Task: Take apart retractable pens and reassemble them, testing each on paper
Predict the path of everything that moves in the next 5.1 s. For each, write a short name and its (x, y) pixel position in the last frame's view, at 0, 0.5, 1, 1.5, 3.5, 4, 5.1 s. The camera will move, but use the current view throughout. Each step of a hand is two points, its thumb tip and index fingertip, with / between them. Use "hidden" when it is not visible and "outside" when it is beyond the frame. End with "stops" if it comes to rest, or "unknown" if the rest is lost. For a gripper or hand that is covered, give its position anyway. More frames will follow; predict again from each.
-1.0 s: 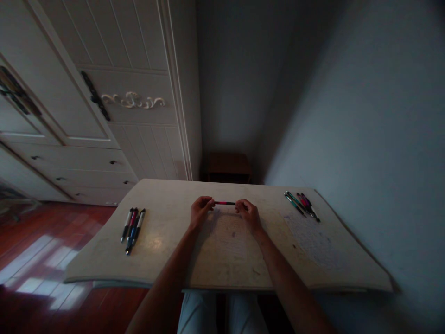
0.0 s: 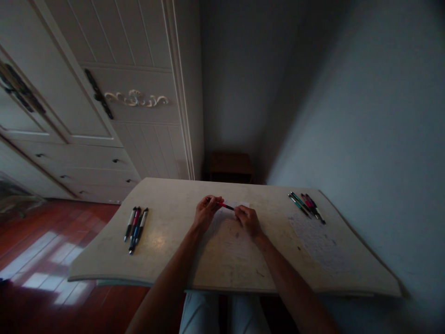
pink pen with black grip: (223, 205) (208, 211) (207, 215) (208, 216) (249, 213) (247, 211) (252, 212)
left hand: (215, 199)/(215, 200) (198, 195)/(204, 195) (200, 199)/(203, 199) (200, 198)/(202, 203) (221, 219)/(226, 215) stops
right hand: (235, 208)/(237, 219) (243, 201)/(234, 214) (237, 206)/(232, 219) (236, 206)/(232, 220) (241, 215)/(241, 220) (241, 215)/(239, 220) (245, 214)/(244, 220)

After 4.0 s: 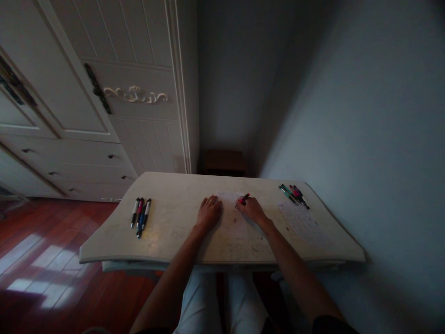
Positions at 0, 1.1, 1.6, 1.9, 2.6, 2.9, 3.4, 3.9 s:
pink pen with black grip: (243, 199) (247, 200) (249, 203) (250, 204) (257, 201) (288, 222) (305, 246) (282, 238)
left hand: (220, 207)/(223, 204) (220, 207)/(222, 204) (220, 207)/(222, 204) (220, 207)/(222, 204) (220, 207)/(222, 204) (221, 207)/(222, 203) (214, 217)/(218, 211) (212, 219)/(217, 215)
right hand: (237, 203)/(236, 207) (241, 202)/(240, 207) (243, 204)/(241, 207) (245, 205)/(242, 208) (250, 201)/(249, 207) (274, 222)/(273, 216) (315, 231)/(294, 251) (292, 223)/(266, 221)

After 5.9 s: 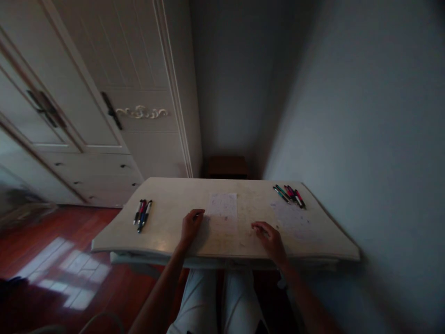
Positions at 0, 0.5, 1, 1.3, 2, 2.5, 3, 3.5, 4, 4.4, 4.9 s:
blue pen barrel: (142, 216) (140, 218) (135, 224) (127, 228) (201, 204) (213, 184) (214, 188) (210, 190) (216, 190) stops
black pen grip section with refill: (139, 225) (136, 224) (133, 222) (131, 221) (199, 191) (222, 187) (213, 180) (218, 185) (226, 189) stops
left hand: (202, 214)/(204, 212) (147, 225)/(144, 217) (134, 232)/(134, 225) (129, 234)/(124, 228) (200, 207)/(196, 207) (219, 185)/(215, 184) (218, 190)/(219, 186) (211, 192)/(215, 185) (215, 191)/(217, 185) (214, 189)/(214, 190) (217, 188)/(213, 186)
right hand: (255, 228)/(252, 226) (250, 235)/(248, 233) stops

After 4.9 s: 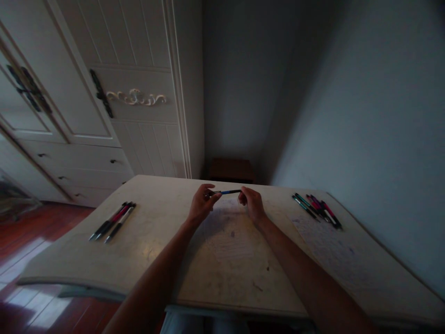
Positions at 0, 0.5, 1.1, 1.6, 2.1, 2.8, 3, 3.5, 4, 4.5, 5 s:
blue pen barrel: (221, 193) (220, 189) (215, 191) (210, 191) (218, 192) (221, 194) (218, 194) (217, 194) (218, 188) (216, 191) (215, 193)
black pen grip section with refill: (236, 191) (235, 189) (228, 192) (224, 194) (230, 198) (232, 201) (230, 200) (230, 199) (230, 199) (228, 203) (228, 203)
left hand: (220, 193)/(215, 189) (213, 189)/(212, 192) (206, 182)/(202, 199) (201, 181)/(200, 197) (211, 186)/(212, 185) (217, 190)/(218, 191) (216, 189)/(216, 193) (213, 186)/(211, 198) (218, 188)/(217, 180) (217, 187)/(213, 192) (216, 188)/(209, 197)
right hand: (242, 187)/(240, 199) (241, 186)/(241, 199) (235, 188)/(235, 201) (229, 196)/(226, 196) (232, 199)/(229, 197) (232, 203)/(231, 205) (233, 202)/(231, 203) (233, 202)/(232, 202) (232, 202)/(227, 204) (229, 205)/(225, 204) (228, 205)/(226, 206)

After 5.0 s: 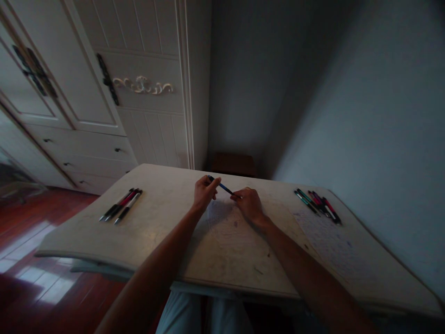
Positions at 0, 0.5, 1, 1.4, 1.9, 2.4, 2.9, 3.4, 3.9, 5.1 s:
black pen grip section with refill: (232, 194) (230, 193) (233, 193) (232, 193) (229, 194) (236, 185) (239, 186) stops
left hand: (221, 178)/(214, 187) (219, 176)/(215, 186) (222, 178)/(222, 176) (222, 178)/(217, 184) (217, 175)/(212, 187) (219, 174)/(219, 182) (223, 179)/(222, 183) (221, 178)/(220, 188) (226, 184)/(227, 179) (221, 180)/(223, 186)
right hand: (232, 196)/(229, 197) (229, 195)/(225, 192) (232, 196)/(229, 198) (233, 196)/(228, 196) (231, 196)/(227, 197) (242, 179)/(243, 194) (243, 179)/(247, 192) (244, 179)/(245, 194) stops

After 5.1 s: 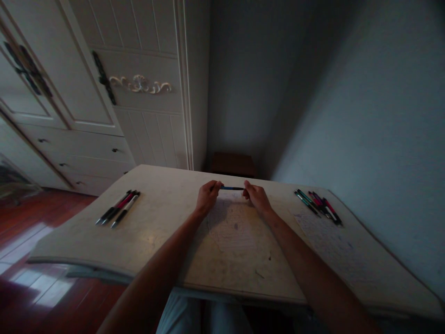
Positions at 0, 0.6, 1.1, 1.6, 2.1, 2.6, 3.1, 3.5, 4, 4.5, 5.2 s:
blue pen barrel: (226, 187) (225, 187) (225, 186) (228, 184) (229, 185) (226, 184) (225, 184) (223, 185) (217, 180) (221, 183) (231, 190)
black pen grip section with refill: (240, 188) (238, 188) (239, 184) (243, 182) (244, 185) (241, 184) (240, 184) (239, 184) (242, 181) (245, 182) (254, 182)
left hand: (220, 181)/(223, 187) (221, 183)/(224, 185) (221, 180)/(222, 181) (226, 184)/(221, 179) (224, 183)/(224, 187) (221, 181)/(219, 182) (218, 179)/(216, 189) (214, 176)/(214, 194) (211, 175)/(212, 184) (217, 180)/(216, 183) (226, 189)/(226, 190)
right hand: (245, 181)/(244, 195) (243, 181)/(244, 193) (243, 183)/(246, 182) (247, 182)/(249, 180) (253, 176)/(250, 189) (246, 180)/(246, 184) (246, 181)/(246, 183) (243, 186)/(245, 182) (248, 183)/(251, 180) (253, 182)/(255, 180) (260, 179)/(262, 180)

